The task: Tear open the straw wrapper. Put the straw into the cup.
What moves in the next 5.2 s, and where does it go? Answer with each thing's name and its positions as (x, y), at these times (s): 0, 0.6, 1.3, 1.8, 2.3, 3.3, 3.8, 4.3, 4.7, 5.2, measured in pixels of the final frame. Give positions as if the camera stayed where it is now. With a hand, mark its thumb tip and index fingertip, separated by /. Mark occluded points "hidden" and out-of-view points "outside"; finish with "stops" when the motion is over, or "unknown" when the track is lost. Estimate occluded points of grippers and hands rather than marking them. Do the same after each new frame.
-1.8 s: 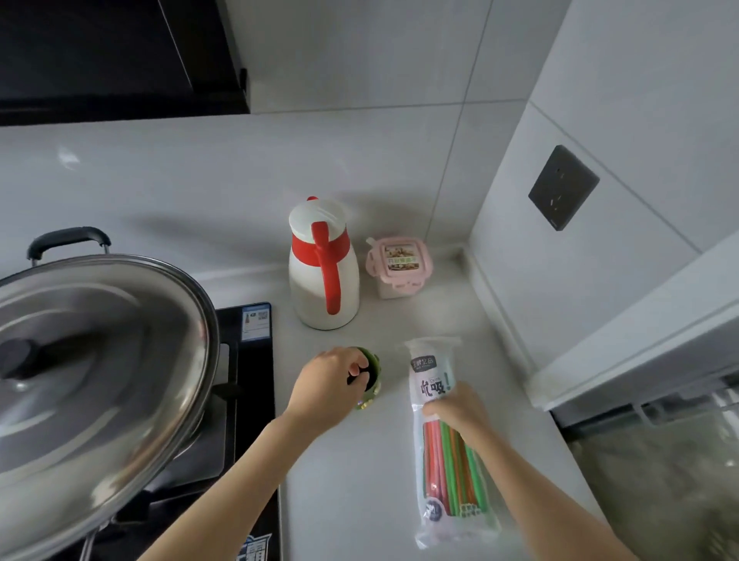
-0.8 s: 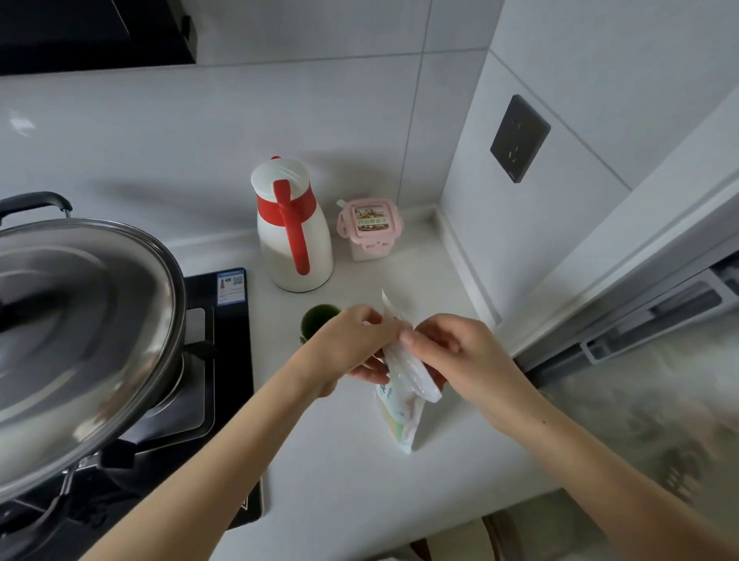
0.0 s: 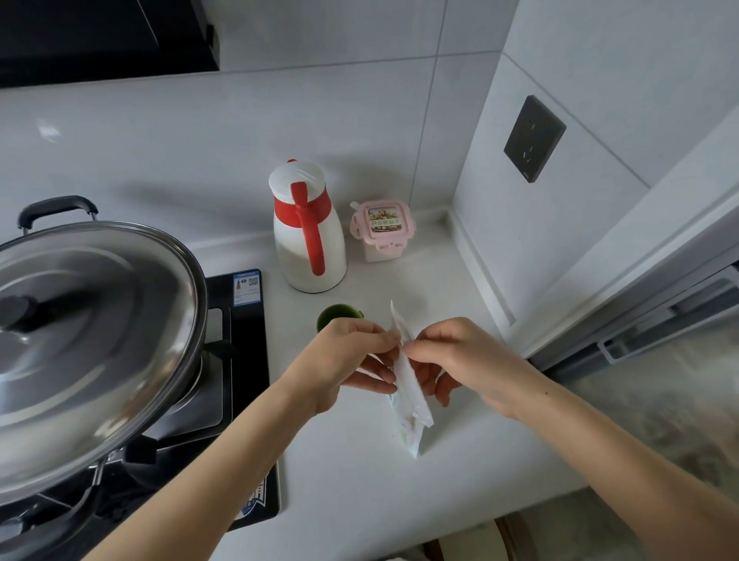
plastic straw bag: (409, 384) (414, 392) (420, 403) (420, 400) (438, 388) (283, 495) (248, 548) (215, 557) (244, 522) (249, 500)
bunch of orange and green straws: hidden hidden hidden hidden hidden hidden hidden (331, 398) (334, 368) (396, 322)
left hand: (397, 335)/(402, 357) (410, 342)/(411, 363) (409, 345)/(395, 373) (380, 355)/(364, 367) (472, 450)/(433, 314) (342, 436)/(345, 441) (325, 458)/(321, 489) (304, 460)/(295, 463) (309, 452)/(307, 438) (314, 451)/(308, 414)
right hand: (403, 350)/(405, 372) (415, 357)/(410, 374) (427, 365)/(431, 383) (472, 347)/(493, 359) (467, 353)/(477, 372) (370, 330)/(341, 346) (328, 377)/(309, 399) (324, 380)/(312, 393) (332, 353)/(316, 361) (438, 231)/(433, 266)

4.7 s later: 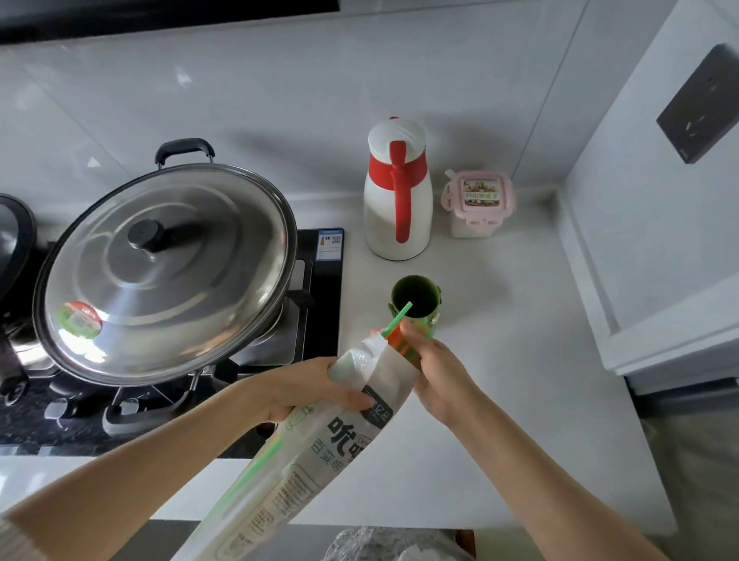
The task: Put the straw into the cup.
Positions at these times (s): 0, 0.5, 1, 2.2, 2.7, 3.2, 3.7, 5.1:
plastic straw bag: (303, 457) (309, 439) (297, 439) hidden (292, 426) (274, 434) (273, 438) (278, 434)
bunch of orange and green straws: (404, 338) (480, 304) (525, 198) hidden (503, 208) (428, 256) (442, 256) (477, 279)
thick yellow straw: hidden hidden (283, 284) (283, 284) (283, 284) (283, 284) (283, 284) (353, 287)
left hand: (369, 412)/(367, 398) (374, 412)/(373, 376) (355, 406)/(352, 372) unknown
right hand: (405, 323)/(387, 327) (551, 210)/(537, 250) (620, 79)/(589, 142) unknown

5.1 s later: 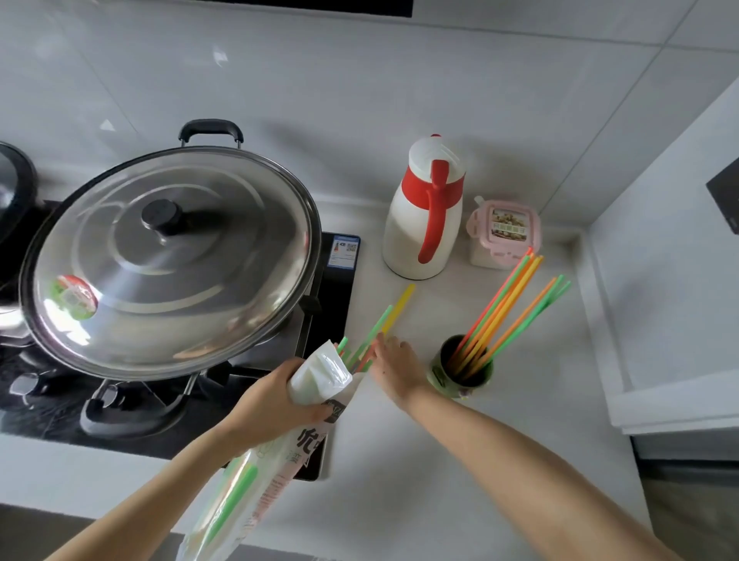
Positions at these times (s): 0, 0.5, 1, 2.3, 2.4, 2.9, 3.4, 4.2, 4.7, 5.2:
plastic straw bag: (271, 453) (265, 454) (297, 433) (339, 436) (334, 434) (303, 429) (296, 432) (317, 427) (275, 460) (243, 480)
thick yellow straw: (394, 315) (349, 431) (536, 400) hidden hidden hidden hidden hidden hidden hidden
bunch of green and pink straws: hidden hidden hidden (560, 316) (589, 306) (735, 295) (502, 319) (525, 344) stops
left hand: (332, 411)/(319, 370) (329, 414)/(316, 374) (374, 402)/(362, 357) (401, 420)/(404, 382) (397, 420)/(401, 377) (365, 401)/(358, 369) (360, 398)/(349, 369) (374, 399)/(377, 359) (366, 427)/(365, 425) (358, 457)/(351, 446)
right hand: (400, 381)/(385, 365) (400, 387)/(397, 381) (505, 339)/(531, 321) (555, 276)/(518, 293) (610, 257)/(583, 291) outside (482, 293)/(482, 319) (544, 290)/(554, 274) (418, 344)/(398, 352) (401, 371)/(393, 392)

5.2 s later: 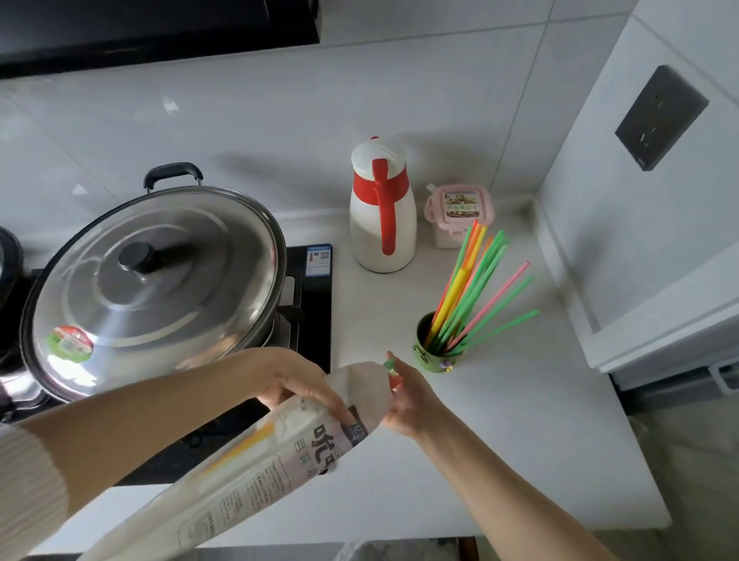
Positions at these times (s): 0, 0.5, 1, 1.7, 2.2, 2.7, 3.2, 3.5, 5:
plastic straw bag: (248, 472) (288, 442) (308, 422) (294, 421) (292, 423) (295, 412) (299, 406) (274, 437) (262, 513)
bunch of green, pink and yellow straws: (391, 369) (410, 343) (448, 301) (551, 230) (464, 273) (450, 297) (444, 300) stops
left hand: (348, 432)/(343, 427) (351, 417)/(358, 390) (361, 404)/(362, 355) (346, 387)/(336, 354) (346, 382)/(335, 350) (349, 373)/(337, 342) (364, 379)/(357, 342) (348, 416)/(357, 385) (335, 458)/(328, 471)
right hand: (382, 354)/(377, 373) (381, 335)/(374, 346) (469, 234)/(458, 257) (593, 104)/(597, 165) (454, 210)/(472, 223) (447, 245)/(460, 243) (461, 243)/(454, 221) (422, 333)/(403, 328) (370, 395)/(363, 402)

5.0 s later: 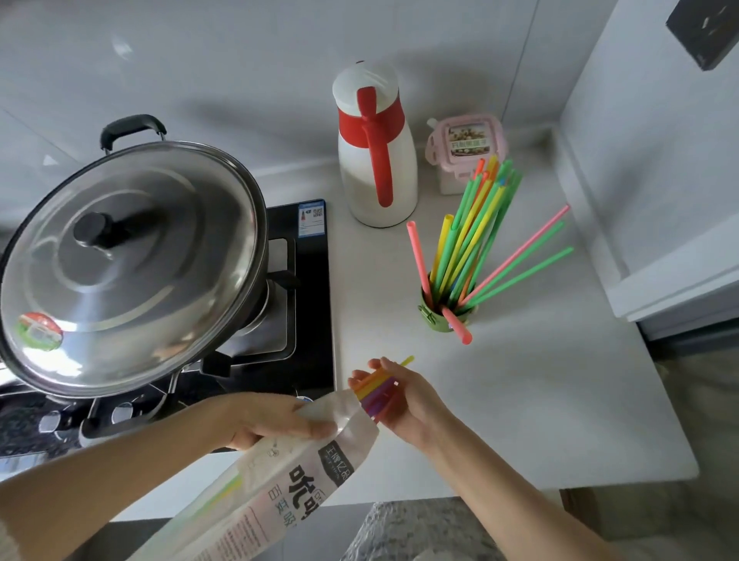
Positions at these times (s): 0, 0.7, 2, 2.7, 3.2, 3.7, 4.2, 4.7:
plastic straw bag: (266, 492) (295, 439) (293, 398) (297, 395) (299, 391) (298, 386) (276, 418) (259, 462)
bunch of purple, red and yellow straws: (380, 390) (347, 310) (580, 137) (431, 235) (430, 253) (430, 261) (411, 257) (411, 257)
left hand: (338, 432)/(333, 444) (333, 388)/(345, 362) (326, 343)/(327, 325) (327, 343)/(324, 328) (335, 336)/(335, 320) (333, 336)/(338, 313) (330, 349)/(349, 347) (328, 380)/(353, 399)
right hand: (373, 363)/(367, 370) (356, 289)/(340, 295) outside (426, 199)/(438, 228) (450, 177)/(445, 208) (450, 195)/(452, 211) (394, 259)/(376, 255) (344, 346)/(337, 349)

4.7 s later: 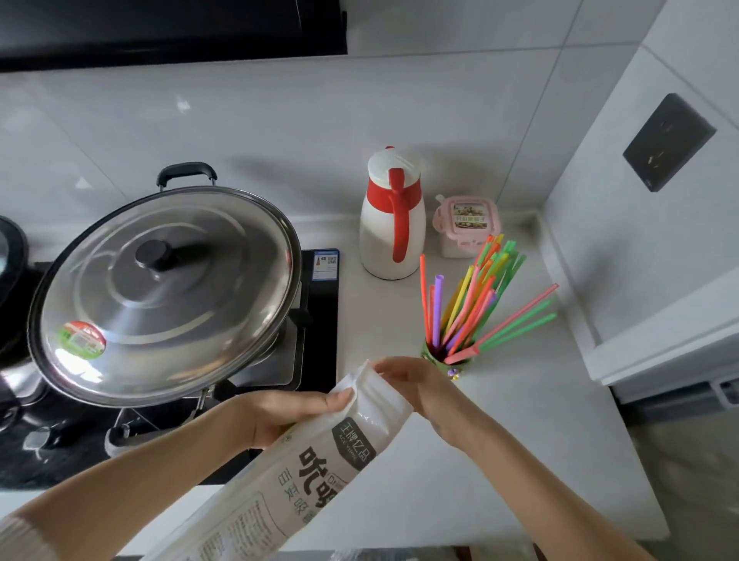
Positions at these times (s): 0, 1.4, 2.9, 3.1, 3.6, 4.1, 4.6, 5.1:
plastic straw bag: (283, 480) (220, 503) (302, 451) (309, 445) (295, 454) (298, 457) (305, 443) (304, 431)
bunch of pink and blue straws: hidden hidden (444, 337) (487, 309) (527, 272) (463, 286) (453, 312) (449, 318)
left hand: (358, 404)/(365, 431) (326, 480)/(333, 473) (354, 435)/(356, 404) (357, 423)/(356, 391) (349, 426)/(344, 392) (349, 429)/(348, 391) (356, 417)/(357, 376) (363, 407)/(363, 368)
right hand: (367, 377)/(361, 380) (372, 407)/(353, 417) (444, 286)/(413, 283) (517, 245)/(494, 271) (550, 170)/(556, 233) (446, 236)/(455, 273) (445, 261)/(458, 286) (439, 267)/(437, 242)

